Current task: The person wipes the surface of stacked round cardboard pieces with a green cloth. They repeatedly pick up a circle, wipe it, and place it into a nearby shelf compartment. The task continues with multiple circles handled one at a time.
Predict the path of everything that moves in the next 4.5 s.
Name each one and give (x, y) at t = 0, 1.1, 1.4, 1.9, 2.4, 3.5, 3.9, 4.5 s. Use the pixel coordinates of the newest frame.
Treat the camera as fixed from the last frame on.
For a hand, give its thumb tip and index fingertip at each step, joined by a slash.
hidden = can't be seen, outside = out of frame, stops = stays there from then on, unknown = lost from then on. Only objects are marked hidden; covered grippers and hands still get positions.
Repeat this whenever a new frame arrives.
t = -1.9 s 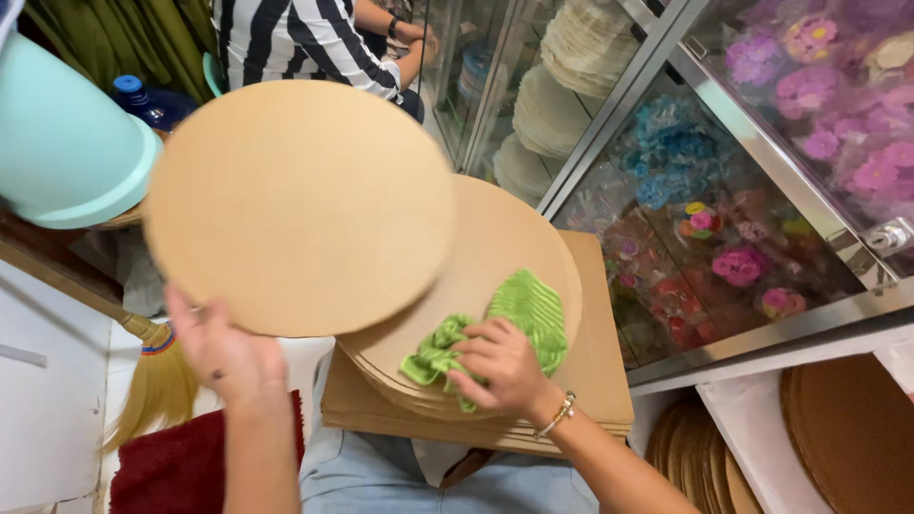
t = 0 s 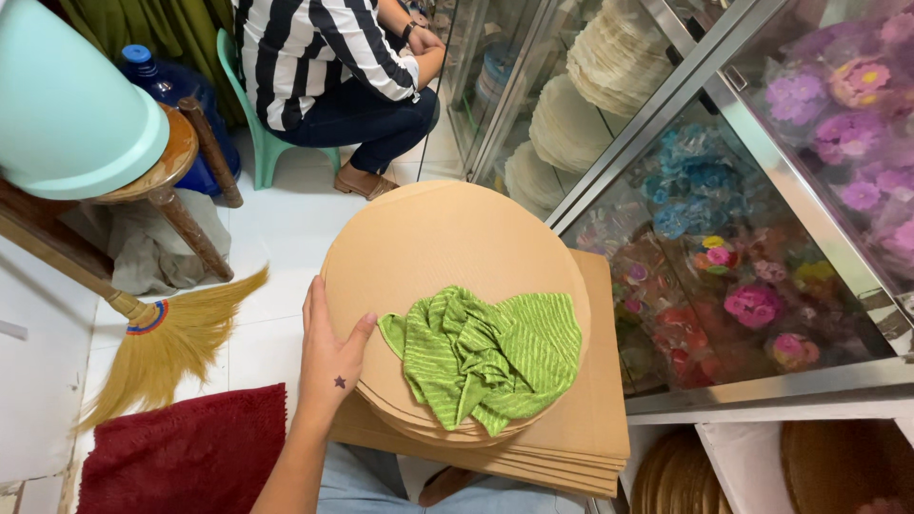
green striped cloth: (483, 357) (483, 357) (433, 340) (410, 213) (482, 213) (514, 302) (512, 301) (422, 345)
round cardboard piece: (450, 303) (450, 303) (450, 303) (450, 303) (450, 303) (450, 303) (450, 303) (450, 326)
left hand: (370, 313)/(316, 278) (364, 320)/(313, 281) (360, 320)/(315, 283) (346, 314)/(316, 279) (340, 319)/(315, 282) (359, 303)/(317, 277) (363, 305)/(314, 275) (351, 292)/(344, 260)

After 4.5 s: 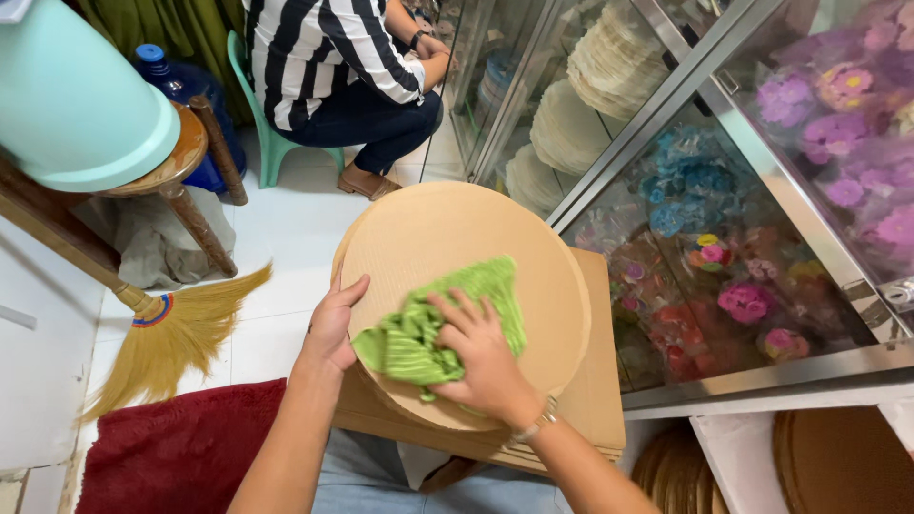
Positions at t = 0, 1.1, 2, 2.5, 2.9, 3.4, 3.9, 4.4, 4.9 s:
green striped cloth: (433, 328) (418, 287) (493, 223) (442, 288) (483, 290) (486, 234) (413, 233) (543, 271) (450, 370)
left hand: (366, 277)/(358, 249) (358, 269)/(376, 251) (366, 280)/(347, 243) (360, 277)/(350, 246) (372, 297)/(352, 246) (371, 306)/(349, 247) (361, 278)/(362, 259) stops
right hand: (417, 382)/(440, 350) (405, 329)/(382, 297) (446, 219)/(452, 188) (431, 331)/(409, 302) (463, 318)/(450, 289) (436, 235)/(453, 212) (392, 261)/(378, 238) (524, 269)/(527, 246) (429, 420)/(409, 387)

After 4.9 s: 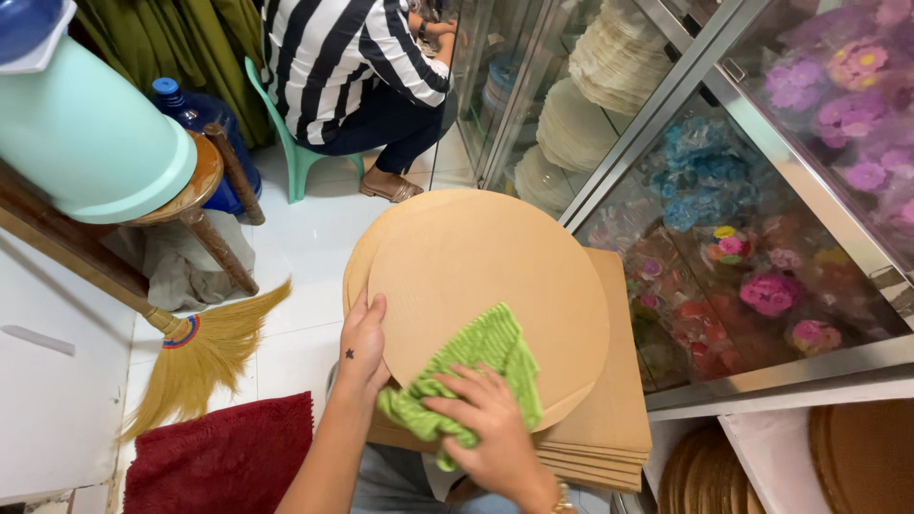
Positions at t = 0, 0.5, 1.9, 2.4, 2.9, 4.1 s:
green striped cloth: (468, 378) (699, 398) (447, 245) (443, 278) (439, 307) (582, 307)
round cardboard piece: (486, 314) (576, 328) (479, 319) (489, 313) (484, 308) (479, 293)
left hand: (380, 295)/(382, 274) (357, 387)/(381, 322) (373, 302)/(398, 291) (383, 307)/(387, 280) (393, 316)/(379, 278) (399, 319)/(373, 276)
right hand: (449, 430)/(428, 398) (737, 388)/(728, 364) (420, 275)/(423, 236) (432, 310)/(425, 271) (419, 350)/(414, 305) (578, 322)/(593, 295)

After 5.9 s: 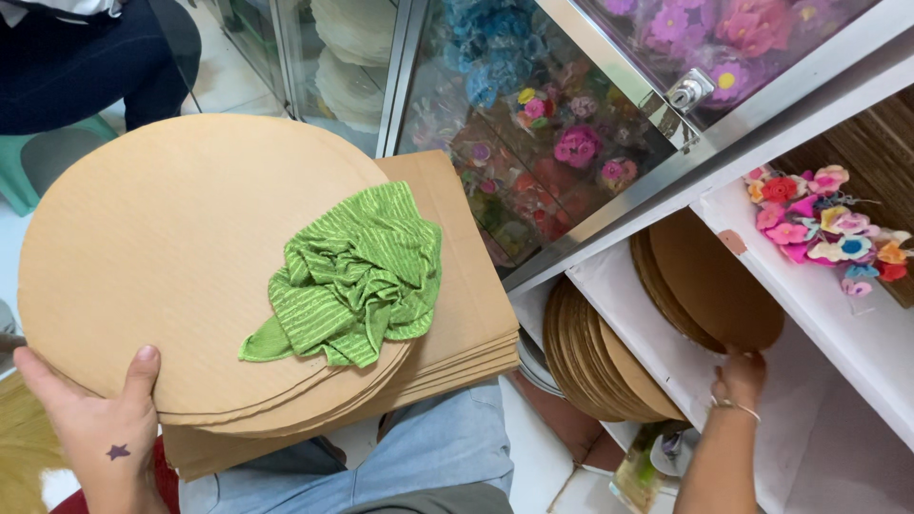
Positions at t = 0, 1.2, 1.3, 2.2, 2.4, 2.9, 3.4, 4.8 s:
green striped cloth: (354, 278) (360, 306) (350, 290) (261, 210) (225, 180) (264, 225) (332, 235) (277, 174)
round cardboard piece: (714, 278) (682, 290) stops
round cardboard piece: (211, 264) (211, 264) (211, 264) (211, 264) (211, 264) (211, 264) (211, 264) (278, 296)
left hand: (141, 353)/(19, 348) (169, 376)/(65, 365) (180, 375)/(63, 368) (158, 387)/(49, 367) (154, 386)/(47, 368) (162, 386)/(68, 372) (155, 295)/(54, 258) (121, 310)/(154, 292)
right hand: (726, 353)/(726, 348) (332, 293)/(361, 219) (290, 269)/(330, 203) (213, 254)/(213, 184) (157, 203)/(155, 151) (237, 268)/(211, 219) (315, 266)/(311, 210) (260, 200)/(273, 148)

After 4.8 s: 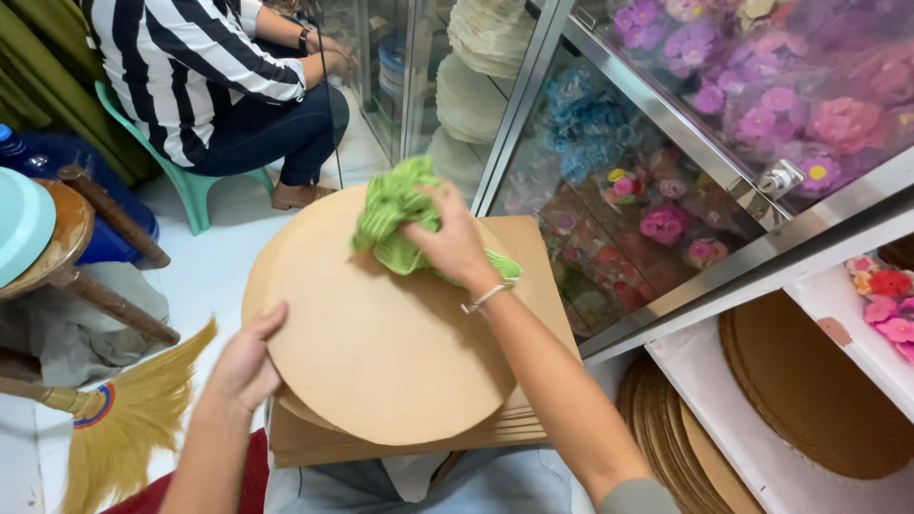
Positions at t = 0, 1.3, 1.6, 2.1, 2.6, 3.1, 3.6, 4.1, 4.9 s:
green striped cloth: (407, 217) (513, 273) (639, 212) (582, 231) (329, 267) (397, 230) (301, 343) (460, 258) (396, 333)
round cardboard piece: (388, 314) (369, 270) (527, 372) (389, 340) (371, 325) (368, 316) (364, 315) (374, 314) (66, 327)
left hand: (279, 303)/(299, 296) (265, 327)/(269, 301) (173, 491)/(274, 368) (270, 320)/(302, 311) (234, 298)/(280, 284) (269, 331)/(262, 290) (223, 316)/(253, 281) (268, 329)/(255, 289) outside
right hand: (395, 233)/(410, 197) (522, 314)/(523, 280) (616, 241)/(612, 221) (574, 220)/(595, 177) (311, 284)/(301, 241) (388, 233)/(378, 200) (310, 347)/(267, 335) (454, 257)/(444, 232) (377, 314)/(372, 284)

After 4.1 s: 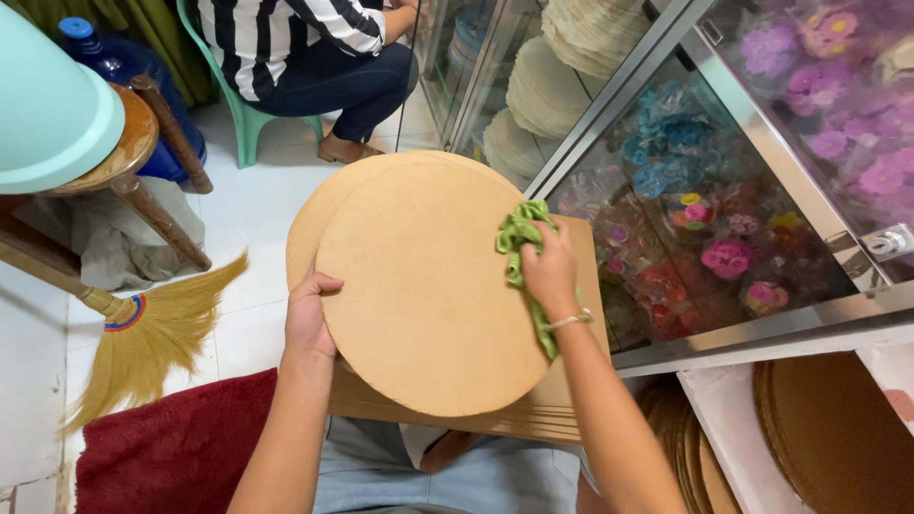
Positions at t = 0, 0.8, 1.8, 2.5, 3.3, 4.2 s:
green striped cloth: (526, 250) (463, 312) (487, 307) (487, 307) (451, 200) (384, 198)
round cardboard piece: (440, 288) (207, 248) outside (843, 444) stops
left hand: (337, 282)/(327, 239) (45, 361)/(14, 290) (419, 335)/(404, 292) (415, 336)/(409, 300) (354, 265)/(300, 227) (308, 258)/(296, 233)
right hand: (525, 249)/(519, 222) (458, 291)/(454, 261) outside (774, 448)/(771, 440) (426, 189)/(443, 165) (368, 197)/(380, 177)

